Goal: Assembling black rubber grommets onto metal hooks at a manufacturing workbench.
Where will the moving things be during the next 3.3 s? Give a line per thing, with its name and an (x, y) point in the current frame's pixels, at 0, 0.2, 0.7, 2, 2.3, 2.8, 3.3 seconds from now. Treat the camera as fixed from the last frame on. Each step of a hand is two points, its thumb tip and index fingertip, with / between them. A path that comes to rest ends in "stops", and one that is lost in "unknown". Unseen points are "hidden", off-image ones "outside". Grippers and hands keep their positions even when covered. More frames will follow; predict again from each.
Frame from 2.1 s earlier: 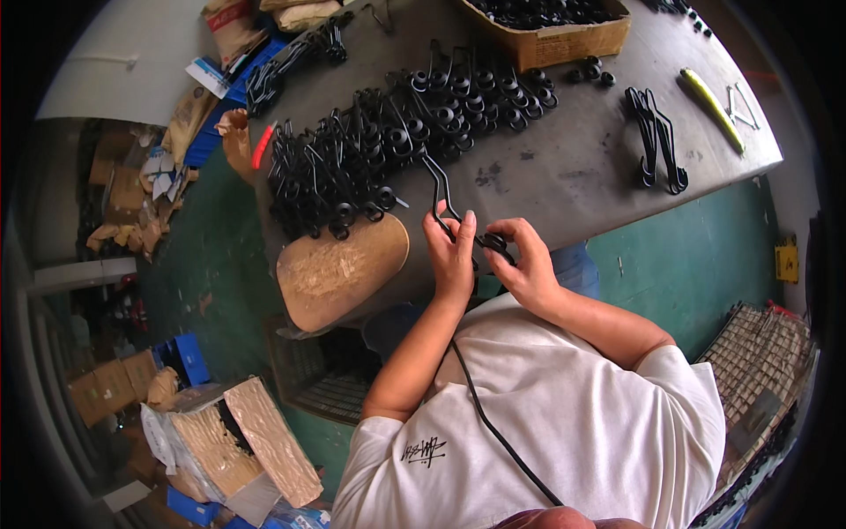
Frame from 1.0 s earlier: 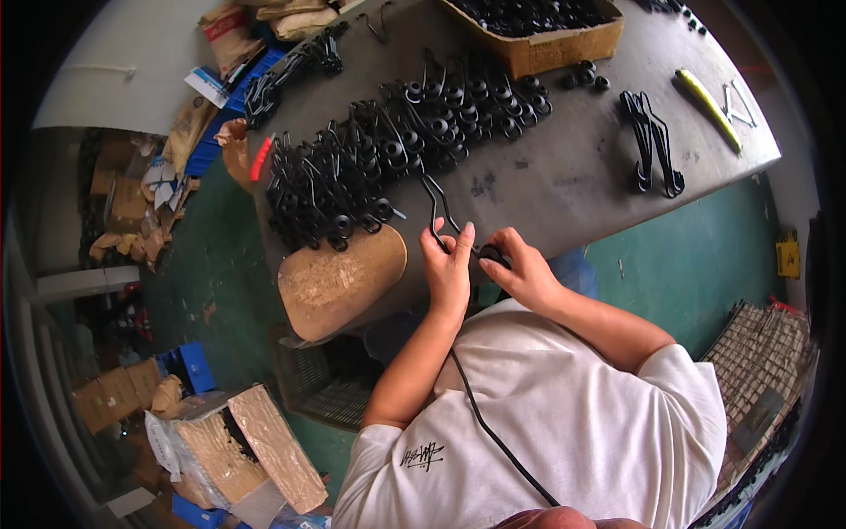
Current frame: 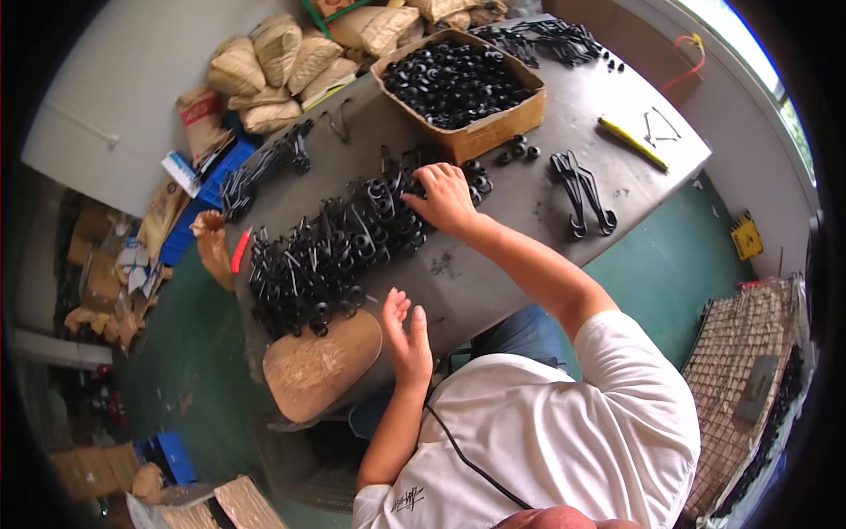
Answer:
black metal double hook: hidden hidden (595, 181) (486, 253) (486, 253) (486, 263) (466, 277)
black rubber grommet: hidden hidden hidden (492, 243) (461, 290) (436, 298) (443, 302)
left hand: (418, 310)/(395, 291) (419, 313)/(396, 293) (449, 308)/(426, 288) (476, 301)/(456, 273) (468, 298)/(460, 278) (425, 304)/(431, 289) (429, 304)/(435, 292)
right hand: (408, 197)/(417, 178) (490, 186)/(502, 160) (589, 176)/(614, 166) (497, 237)/(494, 235) (470, 277)/(465, 285) (500, 279)/(501, 262) (479, 287)/(477, 275)

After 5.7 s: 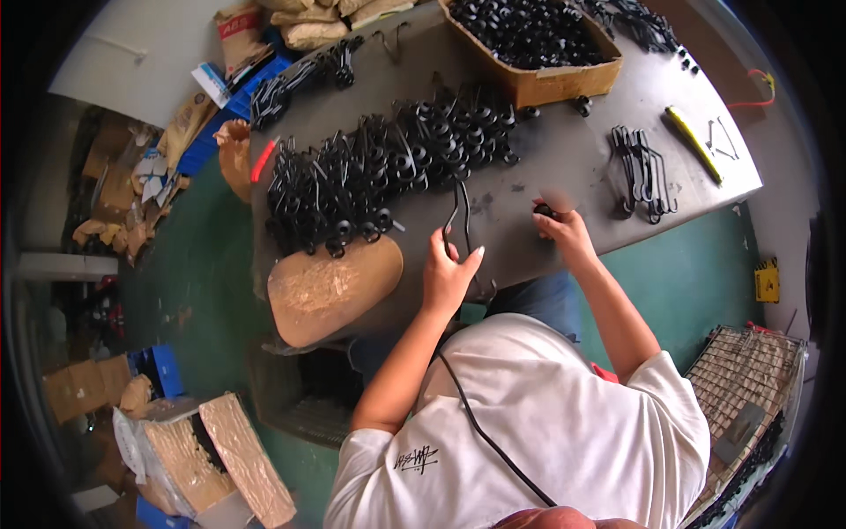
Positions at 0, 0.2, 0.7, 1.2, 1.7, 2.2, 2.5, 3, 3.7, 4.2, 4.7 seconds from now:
black metal double hook: (460, 235) (437, 237) (427, 237) (433, 240) (429, 235) (429, 225) (447, 120) hidden hidden hidden hidden
black metal double hook: hidden hidden hidden hidden hidden hidden hidden (646, 162) (566, 201) (541, 196) (541, 196)
black rubber grommet: (543, 212) (498, 251) (471, 264) (470, 261) (473, 259) (477, 260) (452, 134) hidden hidden hidden hidden
black rubber grommet: hidden hidden hidden hidden hidden hidden hidden hidden hidden (586, 104) (488, 229)
left hand: (477, 252)/(445, 229) (462, 243)/(427, 229) (456, 245)/(421, 228) (452, 243)/(429, 232) (451, 238)/(422, 231) (456, 237)/(421, 222) (439, 234)/(404, 209) (441, 268)/(418, 243) (488, 258)/(474, 227) (496, 270)/(485, 235) (482, 240)/(475, 217)
right hand: (534, 215)/(536, 196) (499, 256)/(492, 233) (469, 274)/(470, 252) (465, 271)/(471, 249) (468, 270)/(472, 253) (469, 262)/(470, 244) (442, 138)/(454, 123) (635, 143)/(647, 135) (570, 204)/(576, 195) (577, 121)/(581, 107) (485, 241)/(490, 217)

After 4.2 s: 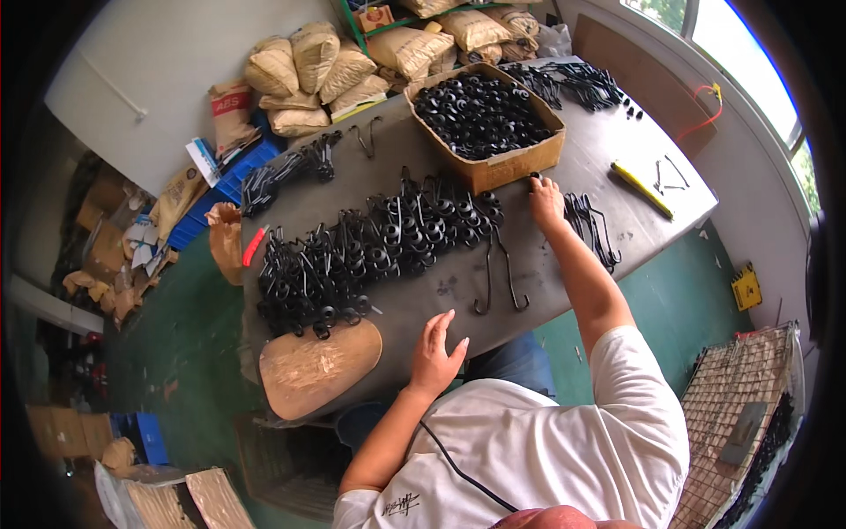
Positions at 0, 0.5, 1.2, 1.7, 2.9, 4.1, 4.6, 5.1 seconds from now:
black metal double hook: (500, 271) (500, 271) (495, 276) (470, 299) (443, 313) (407, 314) stops
black rubber grommet: (535, 177) (454, 306) (432, 317) (449, 322) hidden hidden hidden hidden
black rubber grommet: hidden (527, 178) (527, 178) (527, 178) (527, 178) (455, 325) (439, 340) (444, 337)
left hand: (464, 341)/(451, 312) (449, 317)/(441, 297) (419, 318)/(425, 309) (438, 324)/(439, 315) (428, 332)/(423, 338) (431, 314)/(401, 307) (420, 320)/(403, 310) (423, 321)/(400, 310)
right hand: (529, 195)/(532, 181) (452, 317)/(454, 296) (505, 292)/(510, 268) (481, 312)/(481, 294) (517, 205)/(521, 188) (454, 331)/(453, 316) (440, 350)/(436, 331) (440, 351)/(444, 329)

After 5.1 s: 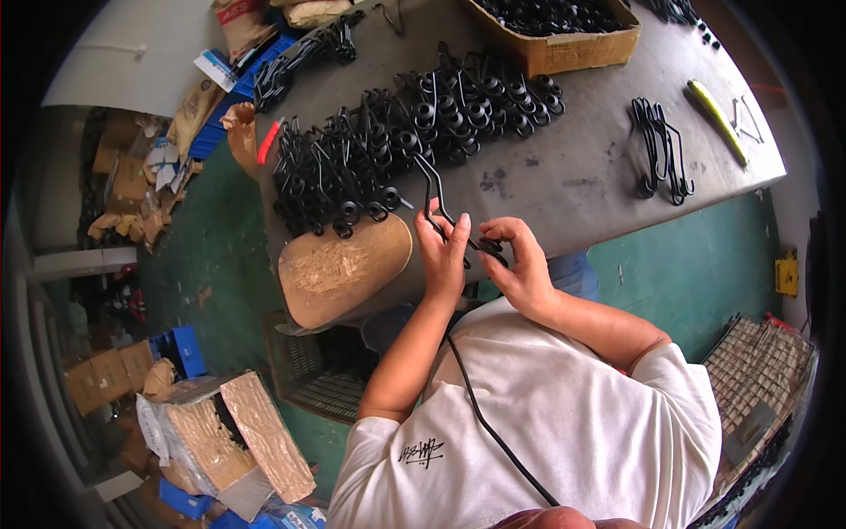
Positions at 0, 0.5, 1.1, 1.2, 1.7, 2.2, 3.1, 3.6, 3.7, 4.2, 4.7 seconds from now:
black metal double hook: (442, 213) (445, 215) (447, 217) (443, 218) (423, 187) (443, 94) hidden hidden hidden hidden hidden
black metal double hook: hidden hidden hidden hidden hidden hidden (624, 161) (547, 208) stops
black rubber grommet: (489, 245) (491, 246) (489, 253) (478, 256) (461, 209) hidden hidden hidden hidden hidden hidden
left hand: (464, 219)/(439, 202) (468, 219)/(447, 206) (468, 217)/(444, 208) (467, 219)/(441, 209) (429, 221)/(400, 198) (425, 241)/(389, 216) (495, 243)/(478, 207) (515, 248)/(518, 216) (523, 245)/(528, 211) (520, 239)/(514, 214) (502, 233)/(485, 201)
right hand: (482, 258)/(489, 233) (481, 254)/(492, 234) (480, 260)/(486, 233) (476, 269)/(476, 239) (455, 209)/(458, 198) (424, 112)/(440, 94) (601, 171)/(604, 162) (569, 101)/(555, 81) (561, 92)/(538, 75) (578, 134)/(580, 127) (562, 137)/(573, 117)

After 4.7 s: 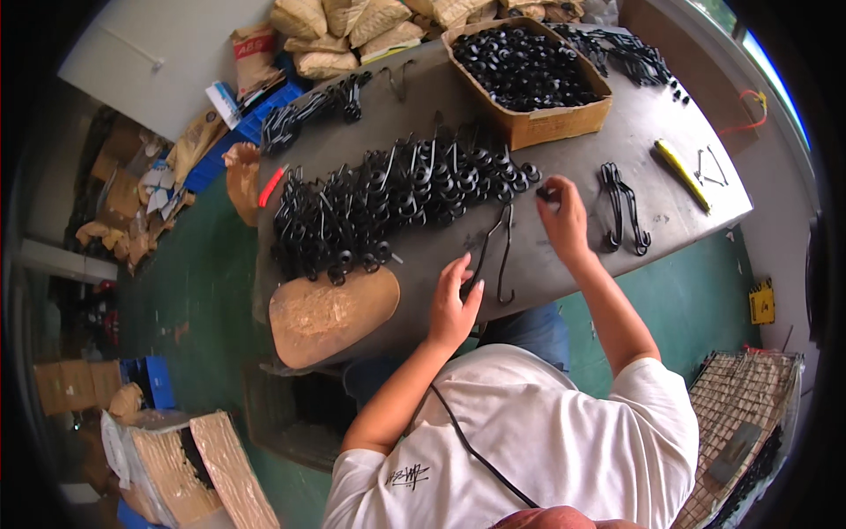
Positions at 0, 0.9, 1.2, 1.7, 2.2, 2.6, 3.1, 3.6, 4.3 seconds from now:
black metal double hook: (497, 253) (498, 257) (491, 258) (491, 259) (479, 265) (465, 269) (455, 264) (444, 266) (469, 256)
black rubber grommet: (543, 193) (454, 277) (469, 286) (475, 293) hidden hidden hidden hidden hidden
black rubber grommet: (554, 197) (566, 208) (566, 208) (566, 208) (566, 208) (570, 209) (498, 290) (478, 296) (477, 296)
left hand: (482, 286)/(468, 258) (441, 274)/(445, 271) (459, 281)/(461, 277) (467, 288)/(474, 280) (450, 277)/(448, 286) (464, 284)/(446, 270) (475, 280)/(439, 259) (464, 276)/(429, 255) (458, 278)/(429, 256)
right hand: (538, 201)/(548, 182) (520, 285)/(524, 248) (510, 286)/(510, 251) (504, 294)/(504, 257) (493, 281)/(499, 249) (562, 212)/(570, 196) (496, 293)/(492, 278) (474, 307)/(478, 285) (468, 305)/(474, 287)

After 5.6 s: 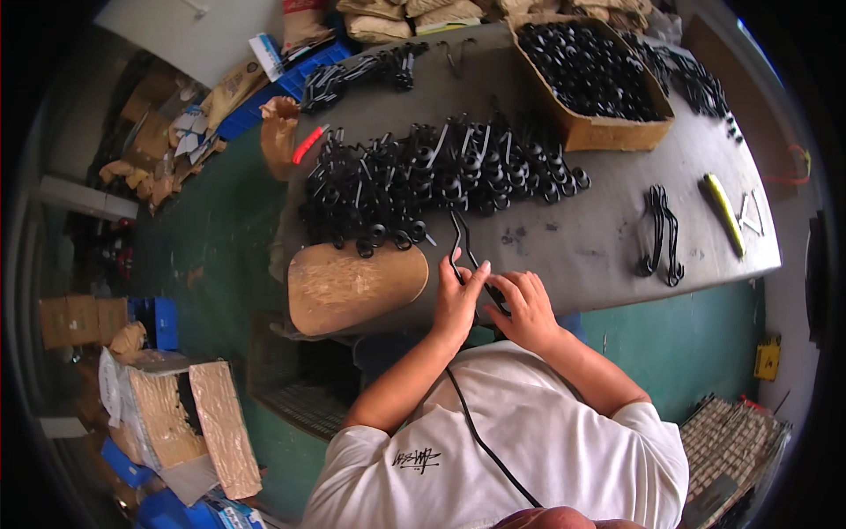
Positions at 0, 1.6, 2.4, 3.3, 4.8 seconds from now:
black metal double hook: hidden (665, 236) (636, 235) (580, 254) (566, 260)
left hand: (485, 264)/(463, 251) (509, 291)/(509, 265) (517, 286)/(515, 256) (515, 274)/(509, 243) (488, 261)/(497, 250)
right hand: (493, 305)/(496, 278) (667, 240)/(674, 236) (642, 239)/(649, 232) (570, 137)/(575, 126) (570, 285)/(577, 261)

